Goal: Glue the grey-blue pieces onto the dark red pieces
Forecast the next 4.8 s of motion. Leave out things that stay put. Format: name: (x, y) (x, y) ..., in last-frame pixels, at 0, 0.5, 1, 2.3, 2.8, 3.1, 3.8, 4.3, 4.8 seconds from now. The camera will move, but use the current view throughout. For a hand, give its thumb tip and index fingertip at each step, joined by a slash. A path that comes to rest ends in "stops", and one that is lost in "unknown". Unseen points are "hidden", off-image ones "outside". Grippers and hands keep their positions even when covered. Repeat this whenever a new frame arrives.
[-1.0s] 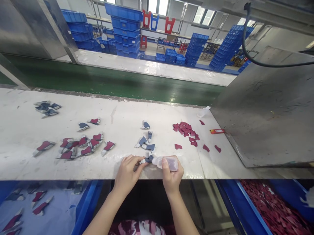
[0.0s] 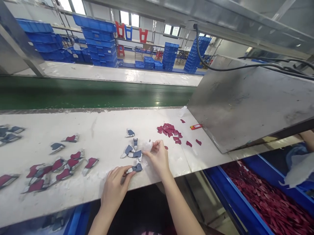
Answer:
grey-blue piece with white ends: (136, 168) (132, 167) (132, 169) (135, 177) (138, 175) (140, 173) (137, 183) (137, 189) (135, 181)
dark red piece: (166, 148) (162, 149) (139, 172) (140, 178) (142, 178) (141, 178) (140, 178) (136, 185) (137, 178)
left hand: (134, 172)/(132, 169) (128, 171)/(126, 168) (129, 177)/(126, 171) (136, 183)/(132, 177) (139, 182)/(135, 175) (139, 181)/(137, 173) (137, 186)/(139, 177) (140, 189)/(141, 190) (135, 184)/(136, 177)
right hand: (144, 151)/(153, 145) (163, 147)/(160, 147) (141, 172)/(141, 169) (144, 173)/(142, 170) (146, 174)/(140, 171) (145, 172)/(141, 170) (141, 184)/(142, 167) (136, 187)/(137, 186) (139, 187)/(144, 175)

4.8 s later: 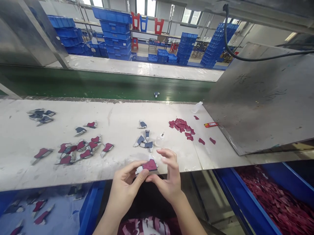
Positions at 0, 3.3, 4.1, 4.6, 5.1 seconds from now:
clear plastic glue bottle: (159, 140) (159, 140) (179, 157) (165, 158) (164, 158)
grey-blue piece with white ends: (148, 167) (105, 134) stops
dark red piece: (150, 165) (105, 133) stops
grey-blue piece with white ends: (156, 95) (156, 95) (146, 156) (146, 153) (146, 153)
left hand: (148, 169)/(148, 164) (145, 126)/(143, 120) (137, 155)/(137, 154) (142, 159)/(141, 156) (142, 159)/(141, 156)
right hand: (151, 173)/(157, 162) (164, 140)/(161, 139) (170, 153)/(172, 146) (158, 156)/(158, 153) (158, 155)/(158, 152)

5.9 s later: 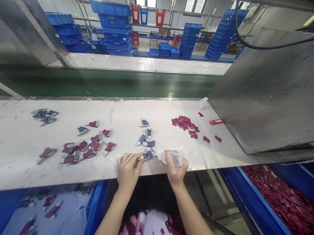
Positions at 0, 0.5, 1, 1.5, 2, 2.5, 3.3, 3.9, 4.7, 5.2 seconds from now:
clear plastic glue bottle: (171, 158) (167, 157) (164, 156) (163, 156) (178, 156) (164, 137) (162, 136) stops
grey-blue piece with white ends: (148, 155) (147, 155) (146, 156) (146, 156) (147, 156) (147, 155) (143, 155) (155, 158) (158, 163) (159, 165)
dark red piece: hidden hidden hidden hidden hidden hidden (186, 136) (155, 162) (160, 166) (160, 169)
left hand: (145, 158)/(144, 155) (144, 157)/(144, 155) (144, 157)/(144, 155) (144, 158)/(144, 155) (144, 158)/(143, 155) (144, 158)/(143, 155) (141, 157)/(138, 153) (152, 166)/(149, 157) (156, 170)/(152, 161) (158, 171)/(155, 162)
right hand: (168, 154)/(164, 154) (162, 153)/(160, 152) (158, 152)/(157, 151) (159, 152)/(156, 152) (173, 150)/(171, 150) (161, 138)/(166, 129) (188, 133)/(183, 133) (161, 159)/(159, 160) (163, 163)/(159, 154) (164, 165)/(157, 159)

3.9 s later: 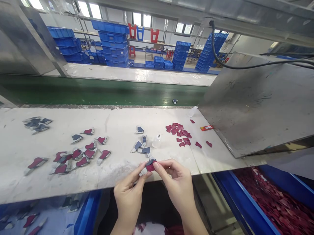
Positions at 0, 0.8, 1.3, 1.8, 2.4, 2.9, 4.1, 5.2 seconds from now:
clear plastic glue bottle: (156, 142) (156, 142) (156, 142) (156, 142) (156, 142) (156, 142) (156, 142) (162, 147)
grey-blue piece with white ends: (150, 163) (152, 167) (153, 170) (154, 171) (152, 168) (148, 176) (79, 143) (76, 139)
dark red piece: (150, 167) (154, 171) (155, 174) (152, 174) (149, 175) (148, 172) (77, 144) hidden
grey-blue piece with white ends: (175, 102) (175, 102) (175, 102) (175, 102) (175, 102) (175, 102) (175, 102) (134, 144)
left hand: (147, 172)/(144, 163) (151, 175)/(147, 167) (152, 177)/(150, 167) (153, 181)/(149, 170) (146, 180)/(147, 169) (141, 176)/(144, 170) (80, 132)/(81, 138) (134, 142)/(135, 148)
right hand: (155, 164)/(154, 165) (157, 168)/(154, 160) (158, 170)/(152, 165) (159, 172)/(150, 164) (151, 170)/(147, 165) (150, 177)/(148, 170) (160, 156)/(158, 151) (154, 156)/(158, 144)

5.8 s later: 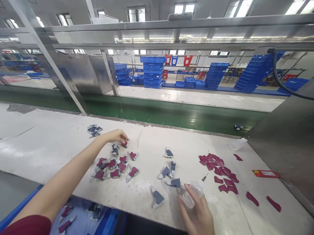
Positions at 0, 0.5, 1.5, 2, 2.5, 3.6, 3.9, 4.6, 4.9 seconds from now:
clear plastic glue bottle: (193, 195) (193, 192) hidden hidden (220, 208) (206, 219) (202, 215) (206, 218) (208, 222)
grey-blue piece with white ends: (158, 198) (158, 198) (158, 198) (158, 198) (158, 198) (174, 196) stops
grey-blue piece with white ends: (238, 127) (238, 127) (238, 127) (218, 118) (203, 139) (159, 177) stops
left hand: (127, 144)/(129, 142) (127, 146)/(129, 143) (174, 120)/(174, 116) (212, 123)/(210, 120) (187, 136)/(183, 140) (168, 198)/(171, 193) stops

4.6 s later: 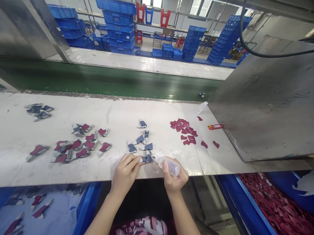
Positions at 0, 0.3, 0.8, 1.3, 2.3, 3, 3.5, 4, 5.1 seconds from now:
clear plastic glue bottle: (170, 166) (172, 169) (165, 166) (162, 166) (165, 140) stops
grey-blue piece with white ends: (147, 159) (147, 159) (146, 160) (145, 159) (144, 159) (139, 159) (146, 159) (151, 165) (152, 172)
dark red piece: hidden hidden hidden hidden hidden (184, 134) (181, 157) (150, 169) (155, 174)
left hand: (142, 162)/(145, 158) (142, 162)/(144, 158) (142, 162)/(144, 158) (141, 162)/(144, 158) (140, 162)/(141, 156) (136, 162)/(133, 159) (144, 162)/(139, 158) (146, 172)/(146, 168) (152, 174)/(147, 161)
right hand: (165, 163)/(165, 160) (168, 164)/(167, 163) (160, 163)/(160, 161) (158, 163)/(158, 160) (161, 142)/(170, 134) (182, 135)/(180, 135) (188, 155)/(181, 158) (155, 168)/(155, 168) (160, 169)/(155, 164)

